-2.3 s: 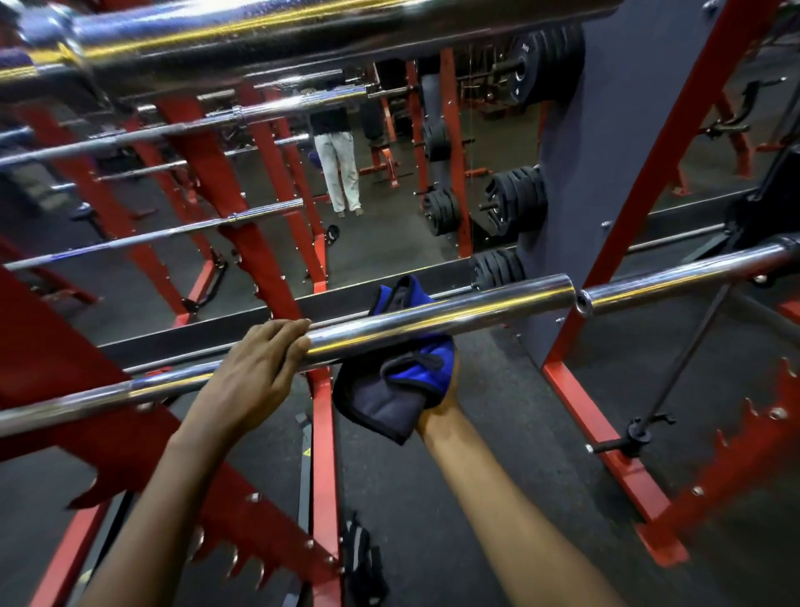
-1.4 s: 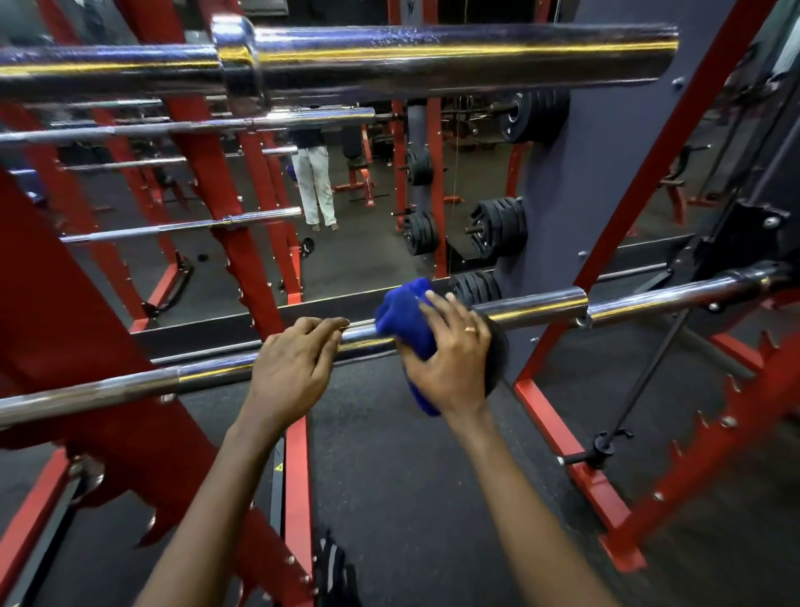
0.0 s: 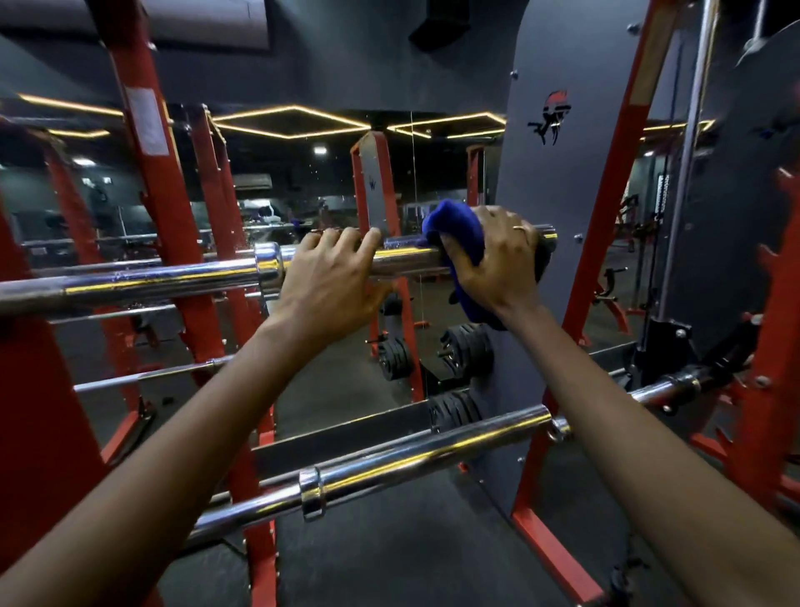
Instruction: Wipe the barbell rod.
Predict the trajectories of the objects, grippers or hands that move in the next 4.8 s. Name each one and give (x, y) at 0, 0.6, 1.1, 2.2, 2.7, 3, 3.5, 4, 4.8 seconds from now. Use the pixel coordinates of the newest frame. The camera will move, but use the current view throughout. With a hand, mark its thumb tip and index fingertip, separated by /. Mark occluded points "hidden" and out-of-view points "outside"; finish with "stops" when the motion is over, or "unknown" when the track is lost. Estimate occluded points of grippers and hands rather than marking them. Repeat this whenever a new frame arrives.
blue and grey cleaning cloth: (475, 257) (510, 245) (530, 235) (506, 246) (492, 253) (499, 258) (343, 274) (320, 277) (444, 257)
left hand: (393, 279)/(369, 232) (379, 283)/(366, 234) (396, 285)/(354, 266) (345, 287)/(335, 266) (323, 299)/(288, 251) (312, 301)/(289, 240) (270, 308)/(238, 251) (262, 296)/(240, 245) (292, 265)/(280, 253)
right hand: (446, 233)/(465, 222) (496, 213)/(503, 221) (507, 203)/(515, 218) (479, 213)/(493, 214) (449, 231)/(471, 217) (479, 227)/(497, 216) (308, 263)/(333, 233) (282, 250)/(310, 234) (419, 244)/(424, 216)

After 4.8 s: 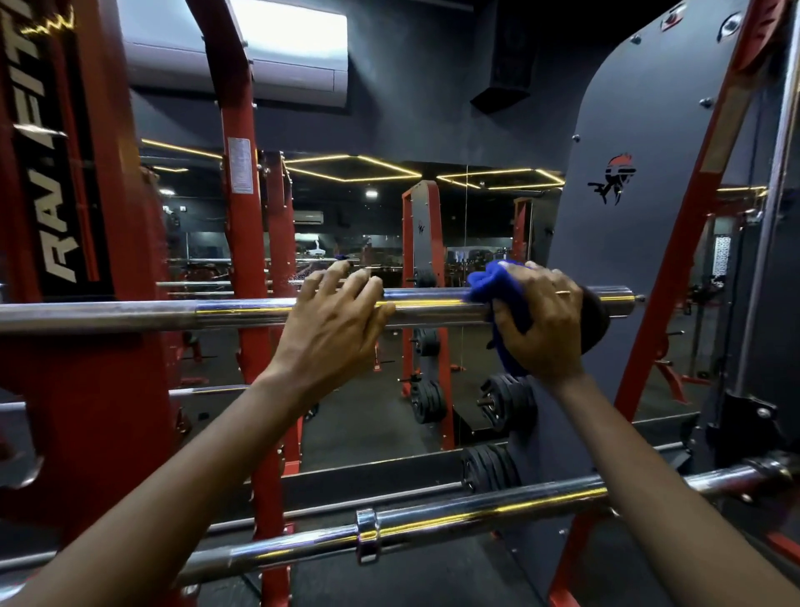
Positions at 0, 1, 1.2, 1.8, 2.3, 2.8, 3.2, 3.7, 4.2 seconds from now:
blue and grey cleaning cloth: (525, 310) (466, 312) (452, 310) (555, 303) (477, 312) (473, 310) (578, 308) (511, 313) (480, 318)
left hand: (383, 306)/(369, 293) (343, 324)/(336, 283) (345, 321)/(338, 275) (376, 278)/(368, 297) (321, 308)/(316, 295) (334, 323)/(325, 278) (321, 320)/(309, 293) (336, 353)/(324, 294) (329, 323)/(315, 292)
right hand: (501, 295)/(507, 269) (430, 292)/(444, 273) (423, 336)/(434, 286) (539, 264)/(541, 278) (458, 318)/(467, 278) (446, 325)/(459, 280) (566, 272)/(569, 276) (497, 303)/(511, 273) (446, 309)/(467, 271)

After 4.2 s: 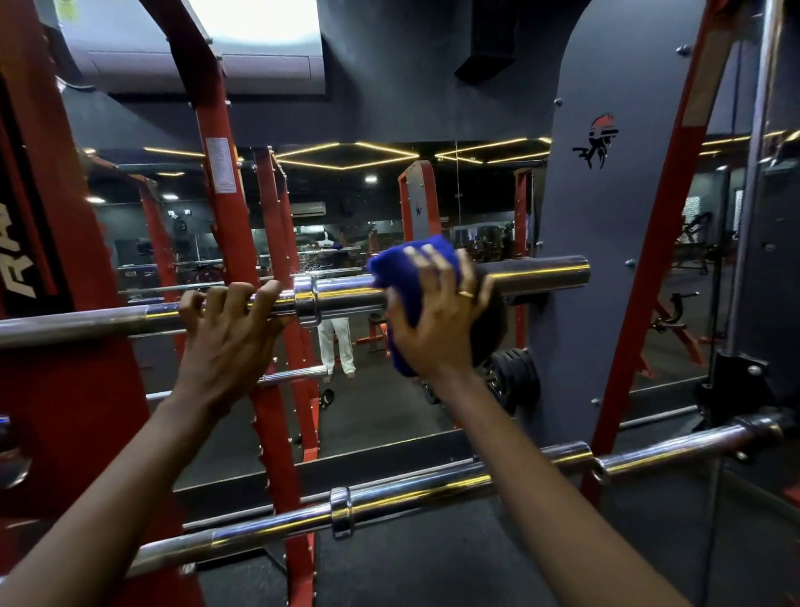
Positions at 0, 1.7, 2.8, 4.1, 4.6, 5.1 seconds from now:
blue and grey cleaning cloth: (429, 300) (391, 328) (413, 296) (270, 321) (223, 320) (249, 317)
left hand: (280, 317)/(267, 288) (281, 288)/(276, 298) (257, 316)/(259, 291) (139, 337)/(144, 297) (92, 339)/(64, 325) (90, 339)/(69, 326)
right hand: (393, 294)/(414, 255) (403, 305)/(391, 311) (384, 277)/(408, 262) (223, 317)/(257, 287) (136, 316)/(191, 302) (173, 279)/(221, 289)

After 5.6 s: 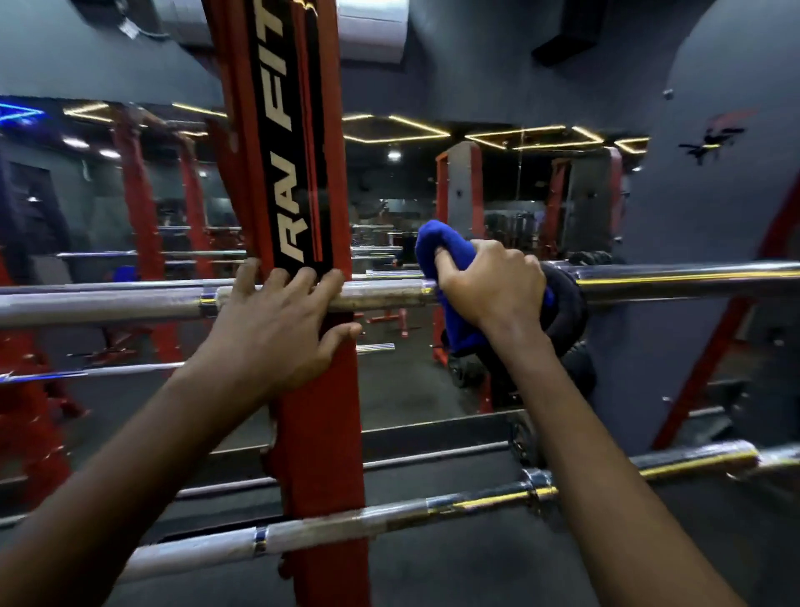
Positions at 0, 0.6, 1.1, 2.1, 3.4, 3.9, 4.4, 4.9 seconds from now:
blue and grey cleaning cloth: (490, 300) (493, 305) (465, 302) (521, 304) (464, 299) (365, 314) (484, 289) (370, 306)
left hand: (355, 315)/(335, 268) (255, 318)/(255, 283) (259, 315)/(254, 287) (203, 329)/(209, 275) (190, 288)/(206, 318) (171, 331)/(180, 281) (174, 315)/(174, 288) (137, 343)/(157, 281)
right hand: (442, 245)/(464, 266) (478, 275)/(516, 259) (522, 284)/(479, 288) (475, 240)/(504, 256) (449, 255)/(468, 265) (325, 297)/(353, 260) (474, 262)/(502, 255) (350, 292)/(386, 260)

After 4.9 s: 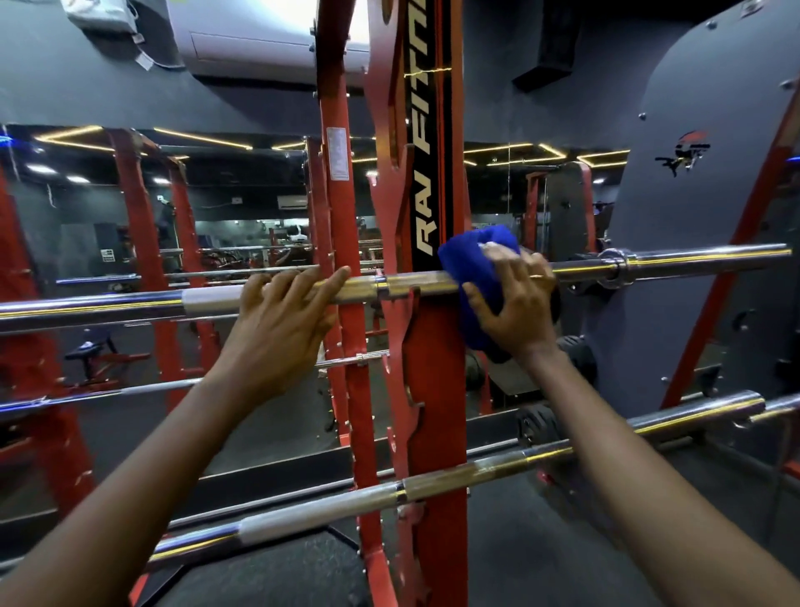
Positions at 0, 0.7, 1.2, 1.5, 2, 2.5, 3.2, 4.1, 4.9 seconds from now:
blue and grey cleaning cloth: (491, 285) (527, 281) (479, 293) (400, 306) (353, 298) (334, 311) (294, 311) (217, 321) (217, 330)
left hand: (332, 319)/(336, 271) (337, 287)/(346, 268) (319, 302)/(322, 270) (240, 316)/(241, 274) (173, 313)/(177, 282) (134, 310)/(135, 285) (72, 320)/(68, 292) outside unknown
right hand: (482, 274)/(497, 250) (525, 256)/(537, 248) (475, 260)/(476, 261) (396, 265)/(388, 274) (306, 253)/(328, 252) (286, 284)/(302, 253) (259, 271)/(279, 240) (195, 312)/(203, 264) unknown

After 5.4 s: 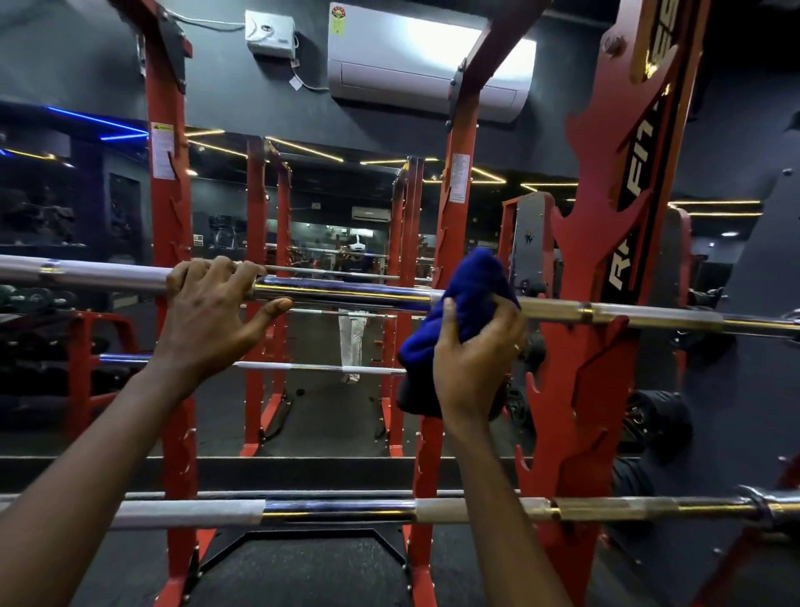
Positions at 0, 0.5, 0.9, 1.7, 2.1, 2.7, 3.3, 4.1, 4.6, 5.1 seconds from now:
blue and grey cleaning cloth: (460, 332) (401, 320) (413, 320) (258, 305) (378, 299) (360, 306) (299, 300) (333, 307) (303, 310) (306, 309)
left hand: (283, 302)/(255, 279) (282, 300)/(256, 280) (244, 293)/(253, 261) (176, 292)/(185, 250) (183, 306)/(183, 265) (172, 300)/(183, 267) (171, 295)/(185, 266) (121, 288)/(153, 252) (108, 278)/(134, 255) (113, 278)/(133, 259)
right hand: (442, 300)/(476, 290) (363, 279)/(369, 263) (389, 278)/(393, 255) (238, 284)/(254, 253) (378, 282)/(406, 265) (356, 310)/(340, 305) (274, 286)/(317, 269) (324, 247)/(338, 269) (261, 258)/(291, 282) (267, 252)/(298, 278)

